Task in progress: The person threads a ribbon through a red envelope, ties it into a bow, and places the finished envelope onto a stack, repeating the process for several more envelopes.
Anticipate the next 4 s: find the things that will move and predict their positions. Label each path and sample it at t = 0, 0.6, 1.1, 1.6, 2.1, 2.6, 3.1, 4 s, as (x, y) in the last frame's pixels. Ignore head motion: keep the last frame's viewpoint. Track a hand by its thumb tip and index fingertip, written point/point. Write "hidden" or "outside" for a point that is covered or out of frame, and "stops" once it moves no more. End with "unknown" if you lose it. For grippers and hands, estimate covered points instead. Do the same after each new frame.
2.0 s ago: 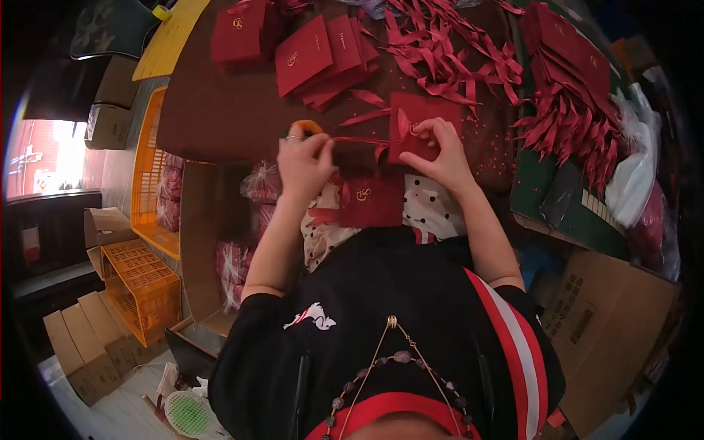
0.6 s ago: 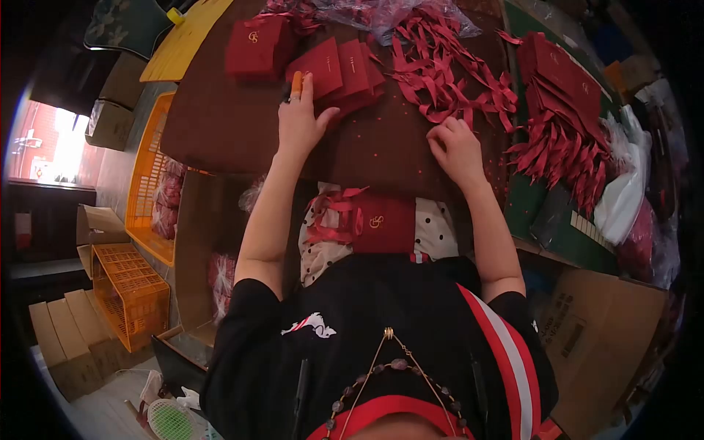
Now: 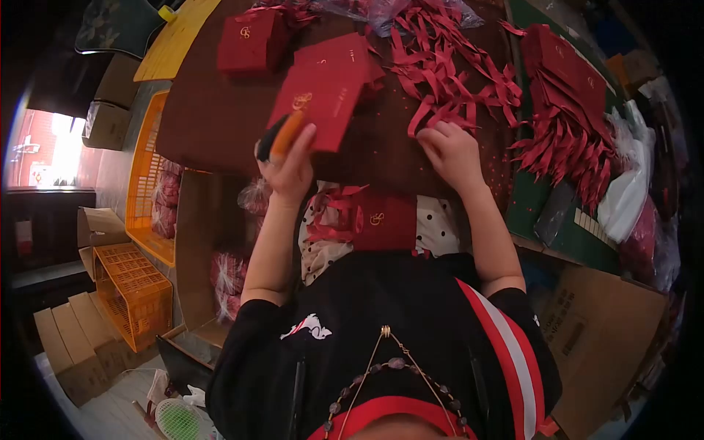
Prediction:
red envelope with gold logo: (317, 104) (387, 169) (389, 168) (387, 177) (386, 181) (392, 182) (397, 180) (413, 165)
red satin ribbon: (419, 119) (450, 155) (448, 155) (460, 168) (459, 170) (460, 169) (461, 165) (367, 141)
left hand: (304, 142)/(313, 124) (372, 194)/(371, 176) (377, 159)/(356, 136) (374, 161)/(356, 144) (379, 161)/(366, 142) (379, 168)/(369, 148) (381, 169)/(373, 149) (320, 141)/(317, 140)
right hand: (426, 140)/(426, 135) (445, 129)/(452, 124) (444, 125)/(448, 119) (391, 152)/(391, 145) (389, 155)/(392, 149) (387, 157)/(389, 152) (384, 155)/(386, 149) (398, 150)/(401, 136)

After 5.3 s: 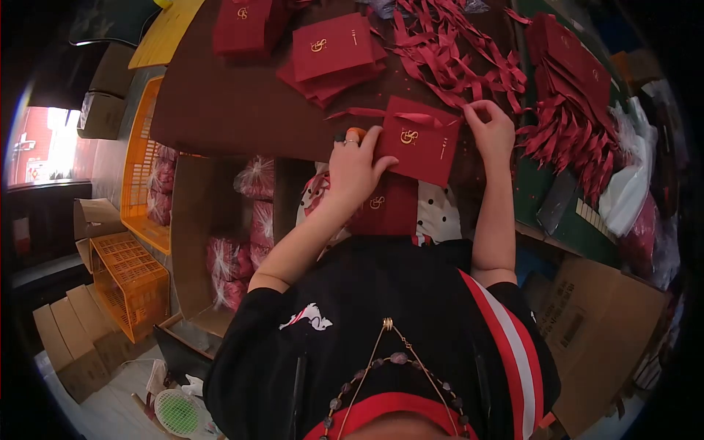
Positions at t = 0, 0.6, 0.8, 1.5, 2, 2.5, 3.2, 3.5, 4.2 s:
red envelope with gold logo: (419, 141) (419, 135) (419, 133) (421, 136) (418, 142) (424, 141) (398, 147) (404, 151) (399, 154)
red satin ribbon: (412, 117) (403, 114) (405, 114) (399, 114) (413, 125) (393, 129) hidden hidden hidden
red satin ribbon: hidden hidden hidden hidden hidden hidden (452, 94) (513, 85) (467, 146)
left hand: (393, 156)/(378, 133) (384, 156)/(374, 140) (380, 156)/(375, 138) (376, 150)/(380, 137) (375, 156)/(378, 148) (369, 175)/(382, 147) (363, 116)/(357, 103) (390, 136)/(372, 110) (378, 144)/(356, 125)
right hand: (464, 108)/(474, 114) (398, 147)/(400, 143) (397, 150)/(399, 144) (397, 149)/(401, 146) (407, 157)/(430, 120) (416, 153)/(435, 123) (459, 102)/(464, 98) (531, 89)/(532, 74) (393, 129)/(394, 123)

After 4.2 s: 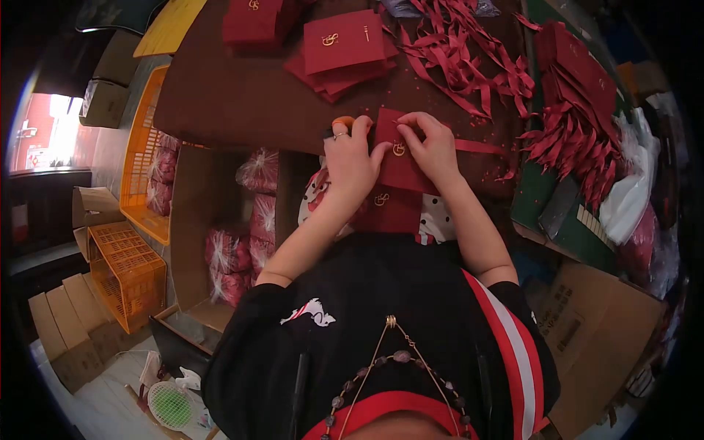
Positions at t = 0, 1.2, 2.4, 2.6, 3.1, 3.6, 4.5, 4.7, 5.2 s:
red envelope with gold logo: (407, 152) (409, 156) (416, 153) (420, 153) (422, 141) (420, 139) (426, 137) stops
red satin ribbon: (475, 147) (476, 146) (359, 123) (356, 120) (422, 118) (413, 113) stops
left hand: (386, 140)/(366, 121) (388, 147)/(382, 126) (311, 112)/(307, 100) (392, 163)/(387, 139) (394, 148)/(387, 122) (395, 149)/(378, 131) (395, 172)/(381, 147) (391, 169)/(383, 147) (389, 150)/(393, 136)
right hand: (402, 127)/(403, 121) (397, 134)/(398, 130) (403, 138)/(403, 124) (422, 128)/(423, 111) (478, 160)/(482, 152) (442, 130)/(435, 119) (399, 155)/(398, 149) (396, 154)/(397, 147) (405, 148)/(412, 140)

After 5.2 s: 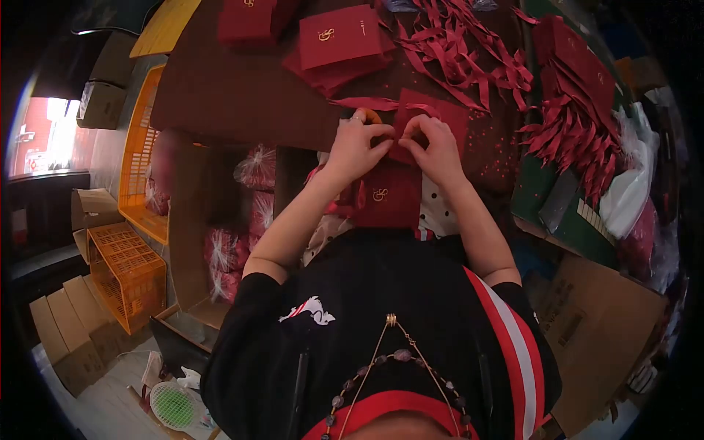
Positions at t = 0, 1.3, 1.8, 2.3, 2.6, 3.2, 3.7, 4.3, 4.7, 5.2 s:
red envelope with gold logo: (429, 130) (435, 133) (418, 183) (398, 203) stops
red envelope with gold logo: (339, 35) (339, 35) (339, 35) (339, 35) (342, 35) (365, 107) (383, 136) (389, 136) (386, 145) (394, 144)
red satin ribbon: (411, 107) (408, 127) (370, 144) (349, 207) stops
red satin ribbon: hidden hidden hidden hidden (456, 86) (431, 102) (495, 120) (477, 133) (469, 138) (468, 138)
left hand: (387, 145)/(391, 130) (355, 149)/(348, 113) (376, 211)/(393, 193) (367, 171)/(374, 156) (344, 77)/(331, 44) (357, 144)/(368, 128) (360, 142)/(344, 121) (371, 129)/(350, 108) (370, 129)/(358, 111) (376, 135)/(366, 114)
right hand: (403, 142)/(410, 134) (426, 149)/(435, 112) (533, 332)/(545, 429) (526, 331)/(525, 417) (477, 89)/(475, 77) (454, 128)/(450, 123) (435, 80)/(439, 73) (402, 111)/(402, 104) (385, 119)/(385, 114) (382, 120)/(384, 115)

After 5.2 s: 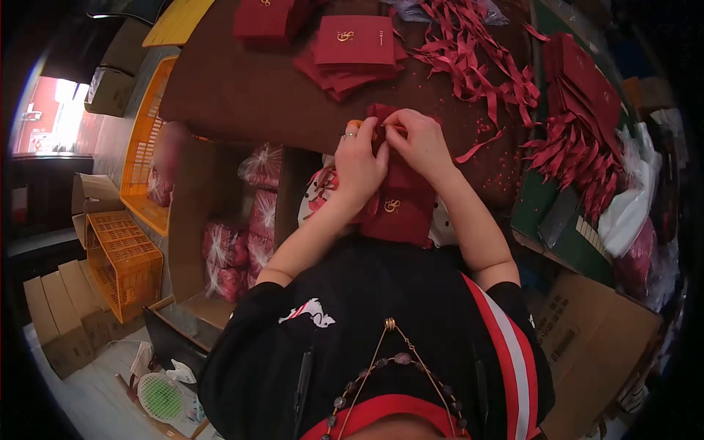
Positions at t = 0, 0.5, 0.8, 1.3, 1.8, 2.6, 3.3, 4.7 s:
red envelope with gold logo: (399, 152) (414, 143) (422, 146) (429, 142) (433, 139) (427, 129) (422, 131) (419, 132)
red satin ribbon: (473, 151) (479, 149) (479, 152) (377, 118) (425, 126) (407, 107) (400, 110) (394, 112)
left hand: (382, 142)/(375, 121) (384, 145)/(382, 120) (388, 129)/(386, 116) (331, 117)/(327, 114) (403, 163)/(398, 139) (395, 146)/(382, 134) (389, 151)/(384, 137) (382, 153)/(375, 136)
right hand: (390, 128)/(392, 123) (393, 126)/(396, 121) (399, 126)/(402, 123) (408, 127)/(411, 117) (478, 152)/(484, 135) (418, 137)/(411, 128) (402, 146)/(403, 141) (393, 148)/(396, 142)

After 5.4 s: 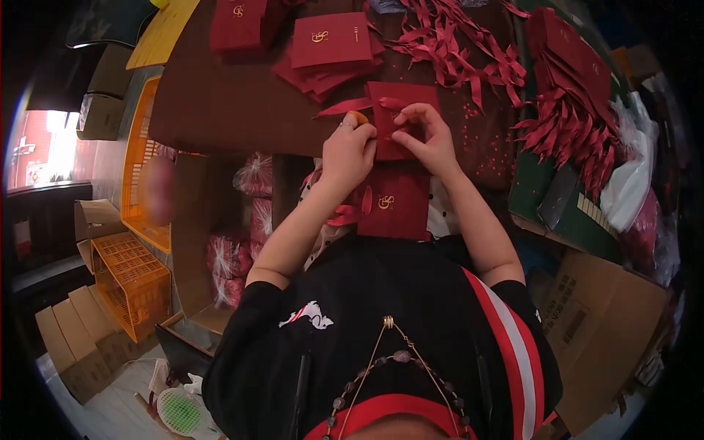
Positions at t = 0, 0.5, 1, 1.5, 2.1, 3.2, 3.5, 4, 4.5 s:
red envelope with gold logo: (404, 121) (408, 122) (396, 142) (397, 146) (399, 147) (395, 154) (398, 157) (403, 158) (407, 159)
red satin ribbon: (385, 104) (377, 118) (369, 115) (362, 112) (348, 108) (348, 115) (344, 125) (344, 127) (341, 111)
red satin ribbon: hidden hidden hidden hidden (457, 87) (441, 100) (445, 106) (445, 109) (450, 110)
left hand: (374, 142)/(371, 134) (360, 163)/(362, 123) (357, 133)/(356, 117) (374, 123)/(354, 99) (378, 145)/(359, 125) (380, 149)/(373, 131) (384, 151)/(374, 131) (385, 155)/(377, 127) (378, 135)/(379, 125)
right hand: (393, 138)/(399, 116) (406, 123)/(408, 110) (478, 113)/(473, 106) (474, 105)/(474, 99) (442, 120)/(435, 109) (387, 138)/(392, 131) (389, 133)/(393, 129) (385, 136)/(387, 131) (392, 136)/(396, 131)

